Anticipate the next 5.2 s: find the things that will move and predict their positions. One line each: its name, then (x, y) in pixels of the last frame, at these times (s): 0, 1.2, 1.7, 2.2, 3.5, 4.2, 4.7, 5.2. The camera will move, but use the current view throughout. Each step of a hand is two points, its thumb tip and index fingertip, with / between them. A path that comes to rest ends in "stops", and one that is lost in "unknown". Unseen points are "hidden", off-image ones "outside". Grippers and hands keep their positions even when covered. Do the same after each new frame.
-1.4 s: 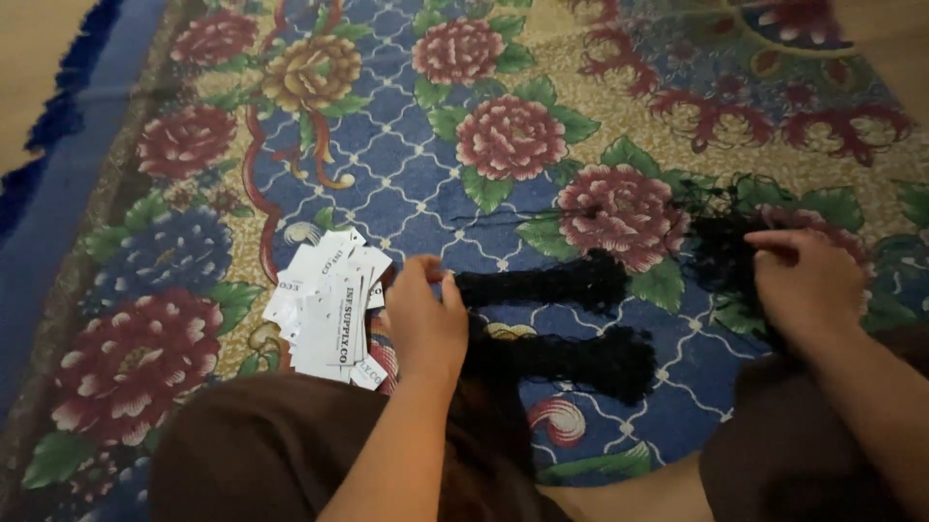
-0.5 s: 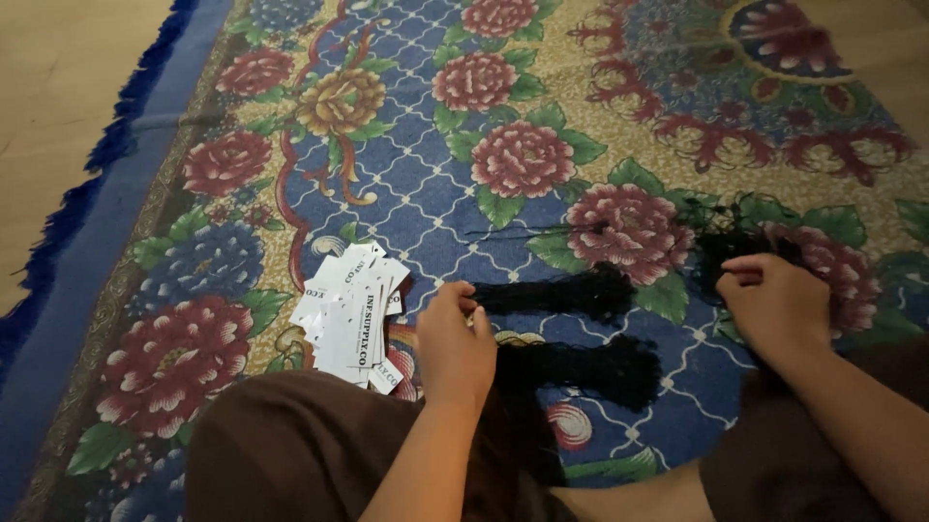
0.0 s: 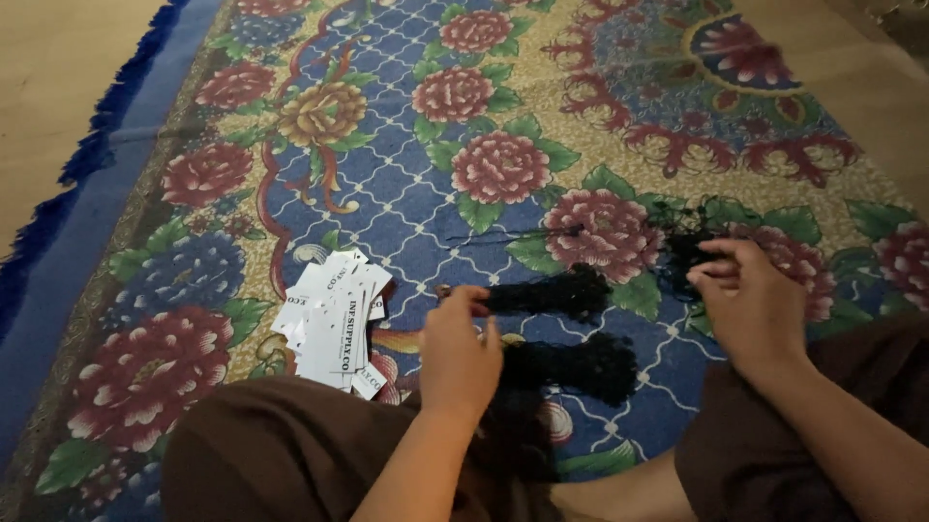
black hang tag string: (694, 273) (643, 311) (663, 310) (669, 313) (604, 336) (564, 259) (526, 227) (519, 225)
left hand: (489, 329)/(484, 296) (648, 317)/(657, 298) (655, 312)/(659, 330) (615, 310)/(619, 323) (591, 342)/(599, 331) (487, 260)/(492, 252) (459, 249)/(452, 253) (446, 237)/(441, 236)
right hand: (701, 283)/(712, 250) (642, 295)/(633, 278) (685, 304)/(680, 288) (732, 280)/(741, 272) (616, 340)/(616, 329) (643, 277)/(659, 276) (608, 230)/(618, 227) (593, 222)/(600, 210)

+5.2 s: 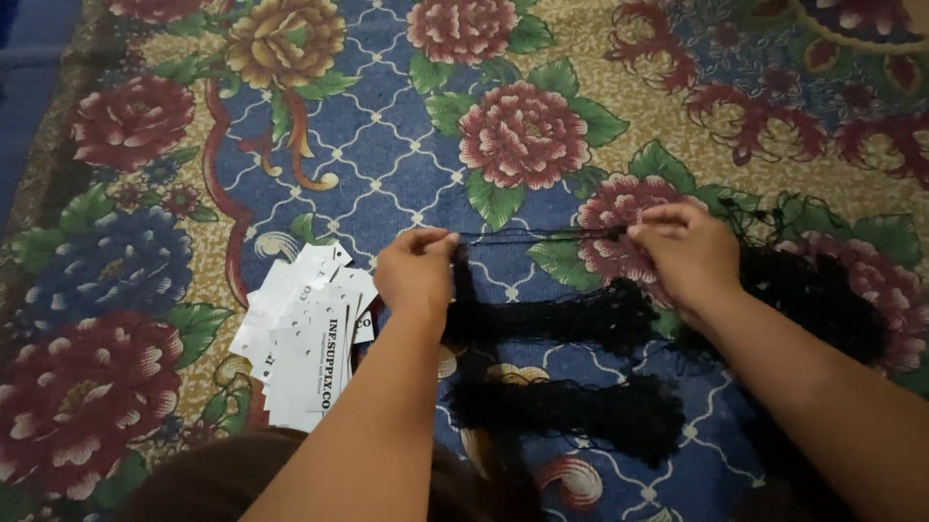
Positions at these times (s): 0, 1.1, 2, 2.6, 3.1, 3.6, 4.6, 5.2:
black hang tag string: hidden hidden hidden hidden hidden hidden (789, 387) (794, 475)
left hand: (454, 248)/(447, 245) (441, 242)/(428, 242) (450, 252)/(457, 245) (451, 251)/(448, 249) (459, 284)/(423, 235) (521, 392)/(490, 341) (617, 471)/(586, 428) (767, 439)/(773, 461)
right hand: (634, 237)/(642, 220) (611, 239)/(625, 226) (606, 249)/(607, 230) (604, 248)/(601, 222) (638, 269)/(650, 239) (703, 380)/(699, 350) (829, 374)/(800, 360) (850, 517)/(806, 476)

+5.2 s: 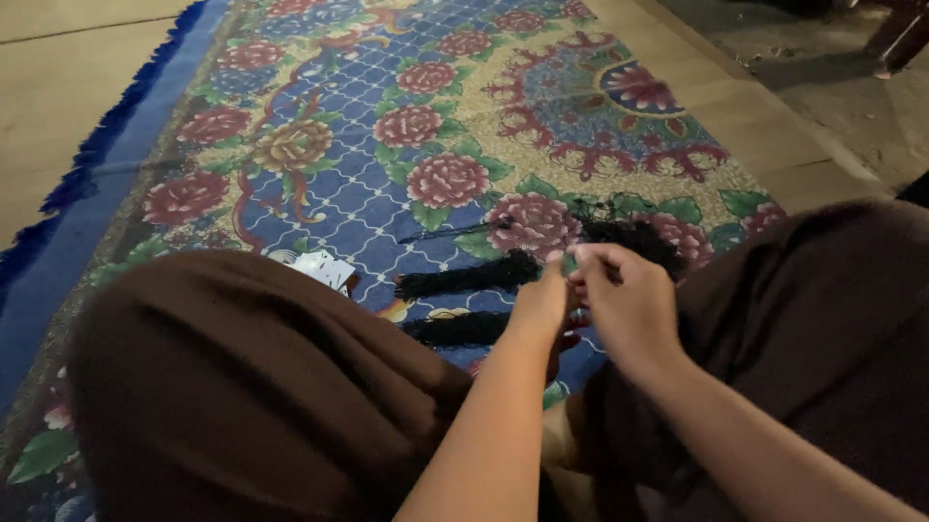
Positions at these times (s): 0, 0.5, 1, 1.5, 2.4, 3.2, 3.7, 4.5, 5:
black hang tag string: (570, 271) (572, 266) (558, 235) (536, 226) (487, 264) (465, 276) (471, 276) (468, 295) (445, 321)
left hand: (555, 256)/(580, 292) (555, 242)/(546, 241) (505, 237)/(496, 239) (451, 244)/(459, 244) (411, 281)/(419, 281) (382, 270)/(387, 274) (391, 280)/(397, 286) (458, 300)/(461, 299) (435, 319)/(440, 320)
right hand: (578, 260)/(568, 260) (591, 277)/(581, 269) (606, 225)/(610, 214) (615, 209)/(624, 195) (556, 245)/(566, 241) (540, 281)/(556, 280) (544, 271)/(552, 268) (480, 288)/(485, 285) (434, 353)/(435, 349)

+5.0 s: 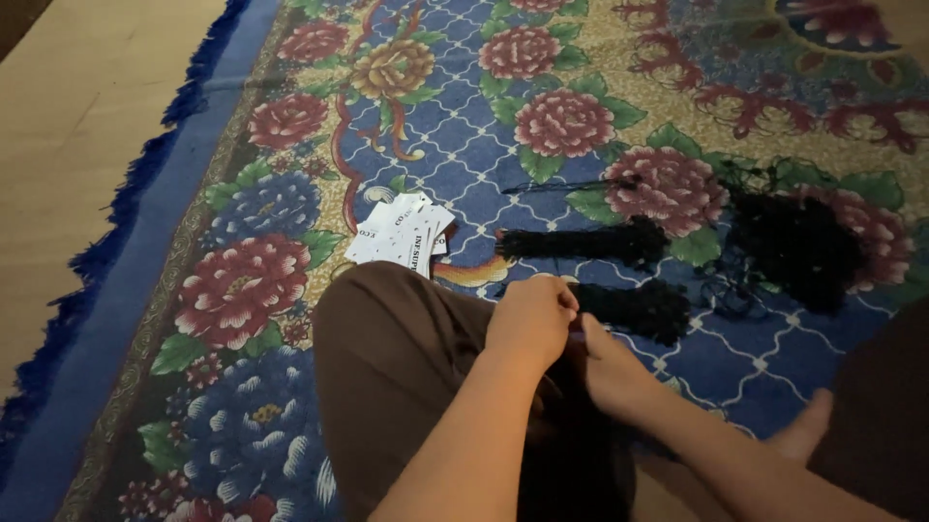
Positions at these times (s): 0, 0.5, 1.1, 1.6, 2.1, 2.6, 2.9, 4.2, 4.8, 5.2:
black hang tag string: (579, 315) (579, 332) (594, 226) (581, 194) (577, 190) (577, 186) (577, 186) hidden hidden hidden
left hand: (569, 312)/(574, 313) (561, 324)/(562, 324) (515, 238)/(518, 240) (506, 210)/(508, 207) (509, 205)/(501, 205) (508, 200)/(493, 200) (510, 215)/(520, 203) (565, 216)/(570, 197) (536, 268)/(546, 231) (534, 281)/(546, 243)
right hand: (564, 348)/(561, 341) (593, 340)/(584, 336) (672, 215)/(668, 215) (661, 186)/(659, 186) (651, 184)/(651, 181) (691, 169)/(692, 169) (731, 205)/(721, 198) (742, 234)/(735, 229) (766, 268)/(761, 267) (733, 305)/(729, 298)

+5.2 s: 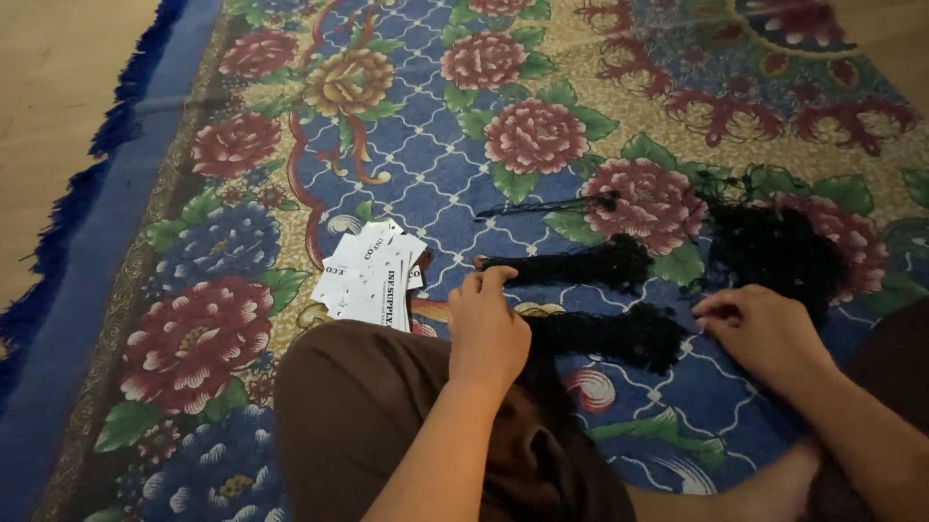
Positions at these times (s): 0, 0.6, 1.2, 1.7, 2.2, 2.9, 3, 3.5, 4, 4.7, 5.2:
black hang tag string: (691, 319) (689, 327) (831, 288) (686, 304) (772, 288) (693, 314) (658, 316) (641, 329) (646, 324) (636, 306) (642, 295)
left hand: (502, 318)/(512, 275) (506, 328)/(518, 286) (538, 334)/(559, 298) (697, 310)/(694, 303) (681, 330)/(676, 334) (622, 347)/(594, 296) (658, 345)/(643, 308) (638, 329)/(643, 333) (636, 330)/(641, 335) (542, 313)/(541, 320) (548, 312)/(554, 314)
right hand: (708, 326)/(703, 317) (699, 333)/(698, 330) (892, 251)/(868, 245) (693, 305)/(692, 295) (884, 257)/(876, 255) (715, 291)/(690, 285) (669, 318)/(657, 309) (640, 334)/(640, 324) (657, 328)/(646, 318) (734, 298)/(723, 292) (740, 292)/(744, 287)

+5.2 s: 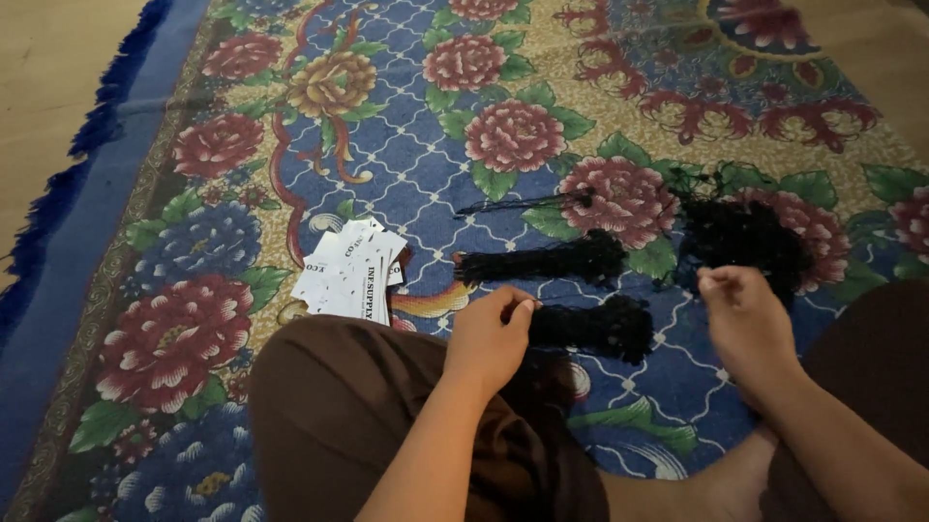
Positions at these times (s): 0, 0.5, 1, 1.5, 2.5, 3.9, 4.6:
black hang tag string: (617, 290) (611, 292) (592, 274) (576, 227) (525, 188) (519, 182) hidden
left hand: (526, 308)/(532, 310) (516, 299)/(523, 299) (510, 285)/(516, 285) (494, 253)/(500, 250) (457, 214)/(458, 208) (512, 225)/(519, 205) (497, 230)/(508, 202)
right hand: (710, 287)/(715, 282) (705, 286)/(702, 280) (684, 270)/(685, 264) (655, 225)/(655, 221) (593, 188)/(596, 182) (601, 192)/(575, 191) (626, 211)/(592, 196)

